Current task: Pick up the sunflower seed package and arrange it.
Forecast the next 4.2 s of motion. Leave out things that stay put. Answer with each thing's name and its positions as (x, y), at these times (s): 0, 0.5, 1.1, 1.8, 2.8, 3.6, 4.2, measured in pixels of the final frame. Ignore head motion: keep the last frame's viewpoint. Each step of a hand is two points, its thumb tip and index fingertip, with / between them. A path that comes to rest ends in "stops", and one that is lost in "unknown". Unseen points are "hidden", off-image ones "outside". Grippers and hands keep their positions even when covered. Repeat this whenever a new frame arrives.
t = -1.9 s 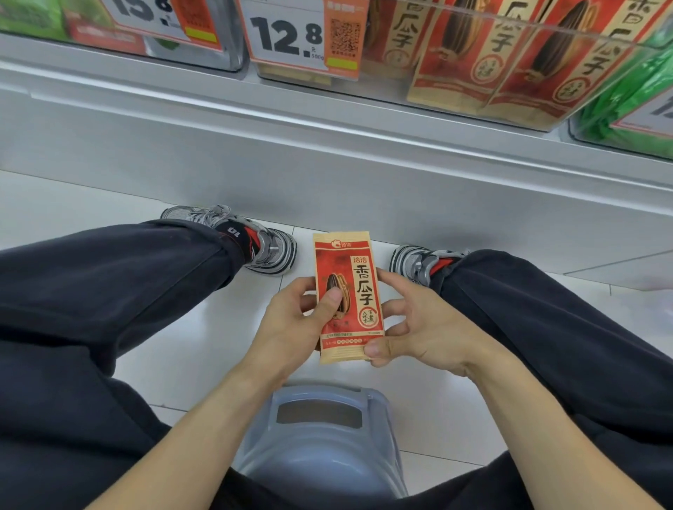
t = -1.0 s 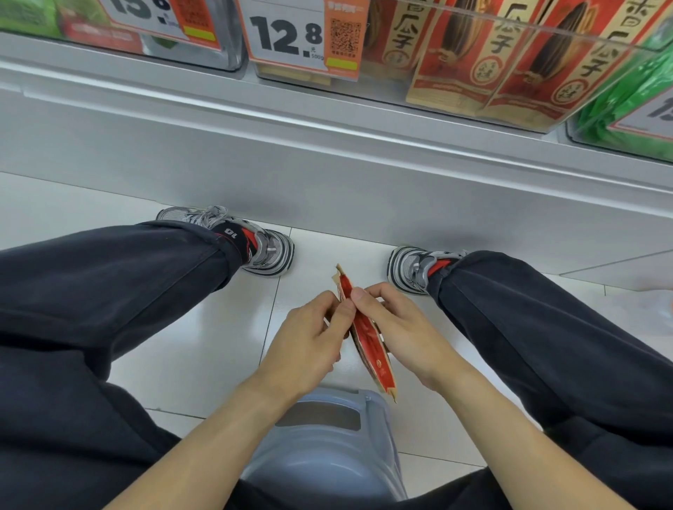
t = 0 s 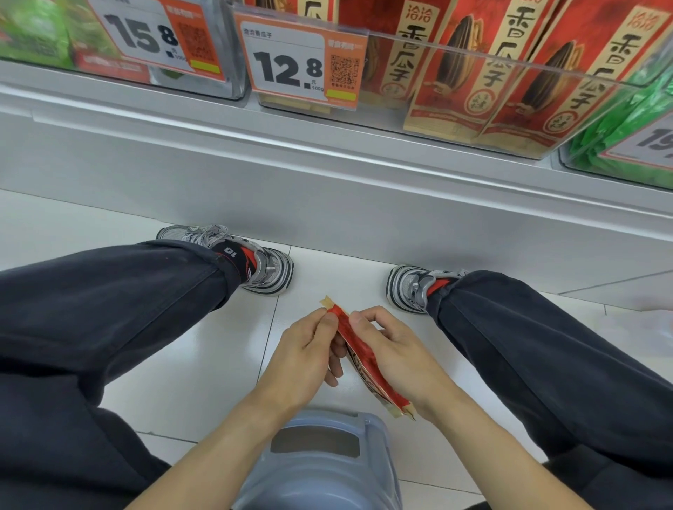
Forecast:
red and tan sunflower seed packet: (366, 360) (368, 327) (356, 310) (363, 320) (342, 366) (341, 368) (333, 333)
left hand: (330, 315)/(343, 342) (363, 334)/(360, 358) (350, 315)/(347, 341) (340, 327)/(337, 351) (343, 304)/(346, 292) (340, 308)/(365, 306) (331, 289)/(335, 289)
right hand: (353, 308)/(347, 330) (367, 304)/(373, 308) (361, 348)/(353, 290) (377, 306)/(391, 291) (349, 334)/(343, 325) (361, 313)/(352, 316) (331, 372)/(341, 330)

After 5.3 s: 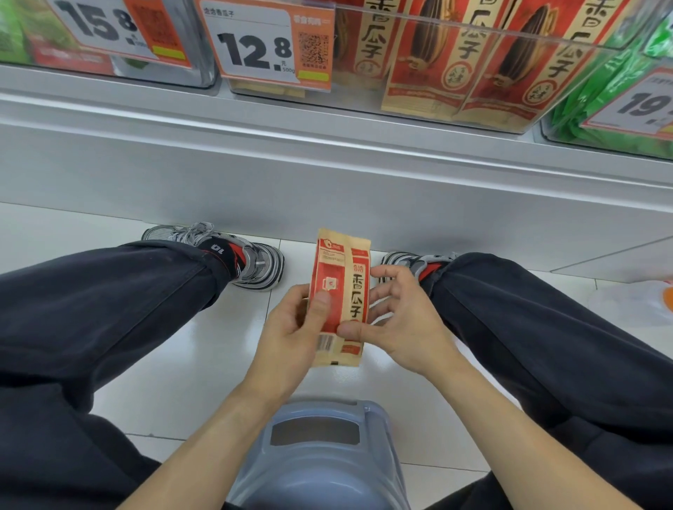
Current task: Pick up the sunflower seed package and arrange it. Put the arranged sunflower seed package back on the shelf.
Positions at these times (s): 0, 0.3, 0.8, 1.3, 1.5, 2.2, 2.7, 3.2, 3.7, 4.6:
red and tan sunflower seed packet: (340, 299) (340, 310) (337, 343) (348, 367) (352, 369) (362, 306) (357, 307) (346, 302) (378, 278) outside
left hand: (325, 292)/(335, 290) (311, 298)/(319, 291) (331, 296)/(294, 259) (328, 307)/(331, 278) (330, 306)/(336, 282) (369, 350)/(343, 279) (353, 351)/(351, 292) (371, 344)/(370, 319) (347, 297)/(357, 291) outside
right hand: (336, 327)/(366, 276) (354, 296)/(366, 292) (341, 320)/(338, 314) (341, 321)/(338, 324) (342, 320)/(338, 320) (365, 294)/(372, 266) (354, 314)/(366, 257) (353, 294)/(344, 278) (398, 288)/(394, 254) outside

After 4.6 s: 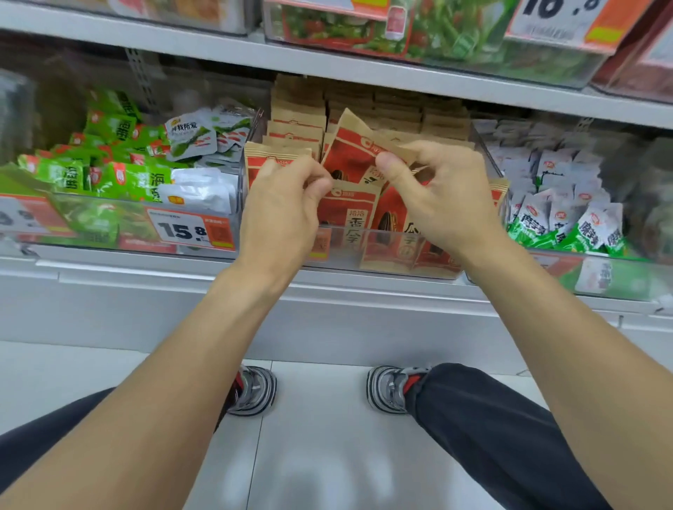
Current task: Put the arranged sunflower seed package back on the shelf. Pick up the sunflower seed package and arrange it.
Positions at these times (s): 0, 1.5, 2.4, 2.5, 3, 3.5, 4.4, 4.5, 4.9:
red and tan sunflower seed packet: hidden (343, 158) (398, 64) (376, 140) (344, 393) (348, 457) (344, 437) (347, 429) (337, 421)
left hand: (320, 177)/(327, 182) (305, 180)/(318, 172) (291, 128)/(319, 124) (282, 103)/(338, 132) (321, 359)/(331, 368) (323, 395)/(332, 414) (326, 416)/(328, 424) (336, 422)/(334, 423) (332, 425)/(317, 408)
right hand: (383, 149)/(377, 159) (357, 159)/(367, 131) outside (429, 1)/outside (358, 307)/(359, 328) (361, 409)/(365, 419) (355, 442)/(353, 428) (357, 436)/(358, 421) (354, 447)/(361, 406)

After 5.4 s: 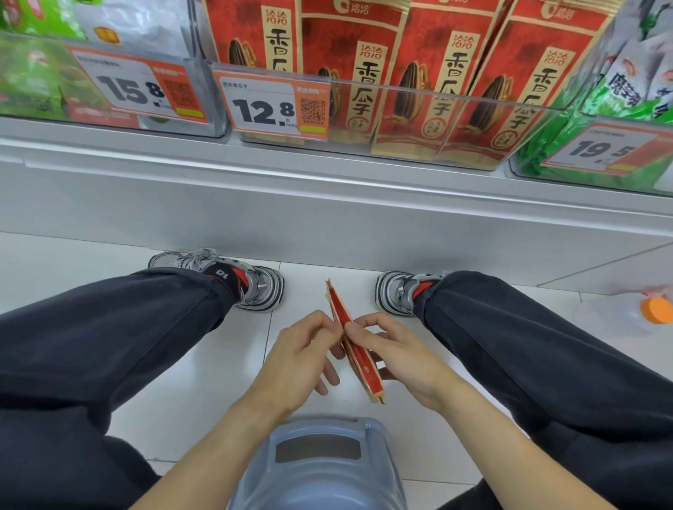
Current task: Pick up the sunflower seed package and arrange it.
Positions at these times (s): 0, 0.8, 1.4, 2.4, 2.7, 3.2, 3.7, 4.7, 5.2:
red and tan sunflower seed packet: (355, 343) (349, 354) (364, 319) (341, 338) (340, 342) (336, 345) (333, 361) (325, 324) (336, 319)
left hand: (337, 319)/(341, 345) (315, 311)/(323, 329) (364, 366)/(357, 376) (344, 328)/(333, 319) (321, 331)/(327, 319) (313, 327)/(327, 301) (349, 325)/(342, 291) (328, 304)/(322, 270) (355, 362)/(333, 281)
right hand: (347, 324)/(346, 328) (347, 327)/(340, 344) (362, 309)/(361, 332) (340, 387)/(352, 312) (359, 324)/(364, 316) (366, 315)/(366, 315) (356, 317)/(353, 317) (335, 356)/(330, 327) (346, 346)/(338, 314)

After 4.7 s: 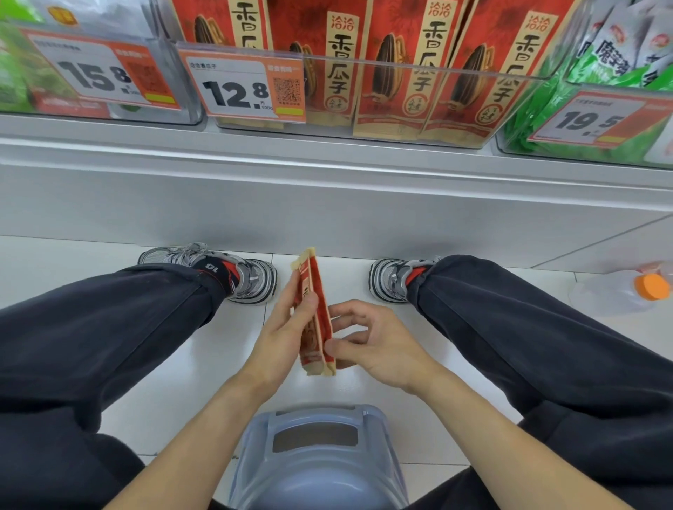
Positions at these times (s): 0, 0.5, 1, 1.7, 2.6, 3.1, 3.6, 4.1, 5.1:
red and tan sunflower seed packet: (314, 312) (325, 307) (321, 308) (332, 346) (331, 376) (338, 376) (356, 333) (346, 322) (338, 334)
left hand: (317, 292)/(310, 258) (345, 349)/(322, 269) (333, 302)/(338, 288) (308, 331)/(317, 294) (326, 324)/(324, 290) (324, 327)/(330, 300) (361, 365)/(344, 294) (351, 363)/(340, 285) (351, 335)/(345, 324)
right hand: (326, 344)/(320, 315) (336, 333)/(328, 302) (333, 327)/(328, 300) (346, 311)/(345, 310) (334, 336)/(337, 344) (338, 331)/(338, 342) (372, 289)/(370, 292) (346, 334)/(349, 280) (346, 320)/(372, 294)

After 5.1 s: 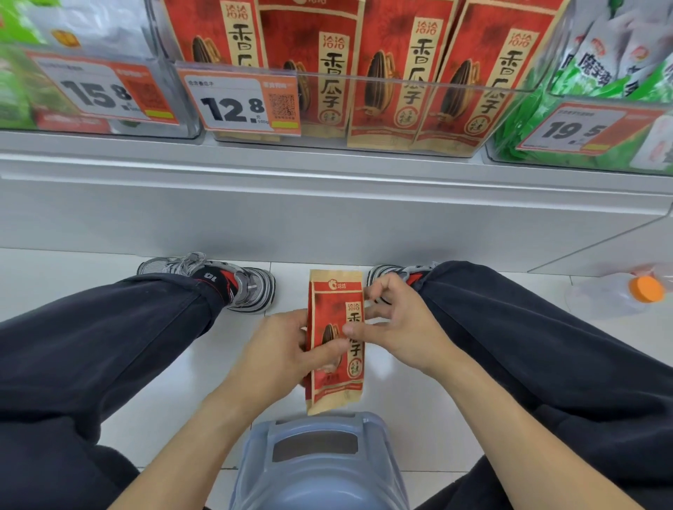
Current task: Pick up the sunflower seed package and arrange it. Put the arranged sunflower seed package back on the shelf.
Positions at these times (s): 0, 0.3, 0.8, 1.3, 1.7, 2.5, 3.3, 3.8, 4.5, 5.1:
red and tan sunflower seed packet: (335, 341) (335, 320) (372, 94) outside outside outside outside outside hidden hidden
red and tan sunflower seed packet: hidden outside outside outside outside outside outside outside hidden (341, 264)
left hand: (348, 341)/(342, 330) (330, 293)/(299, 318) (256, 81)/(258, 66) (279, 54)/outside (282, 53)/outside (311, 16)/outside (319, 12)/outside (319, 27)/outside outside (307, 185)/(339, 234)
right hand: (343, 326)/(368, 300) (348, 311)/(351, 278) (411, 121)/(409, 82) outside outside outside outside outside outside (371, 162)/(357, 200)

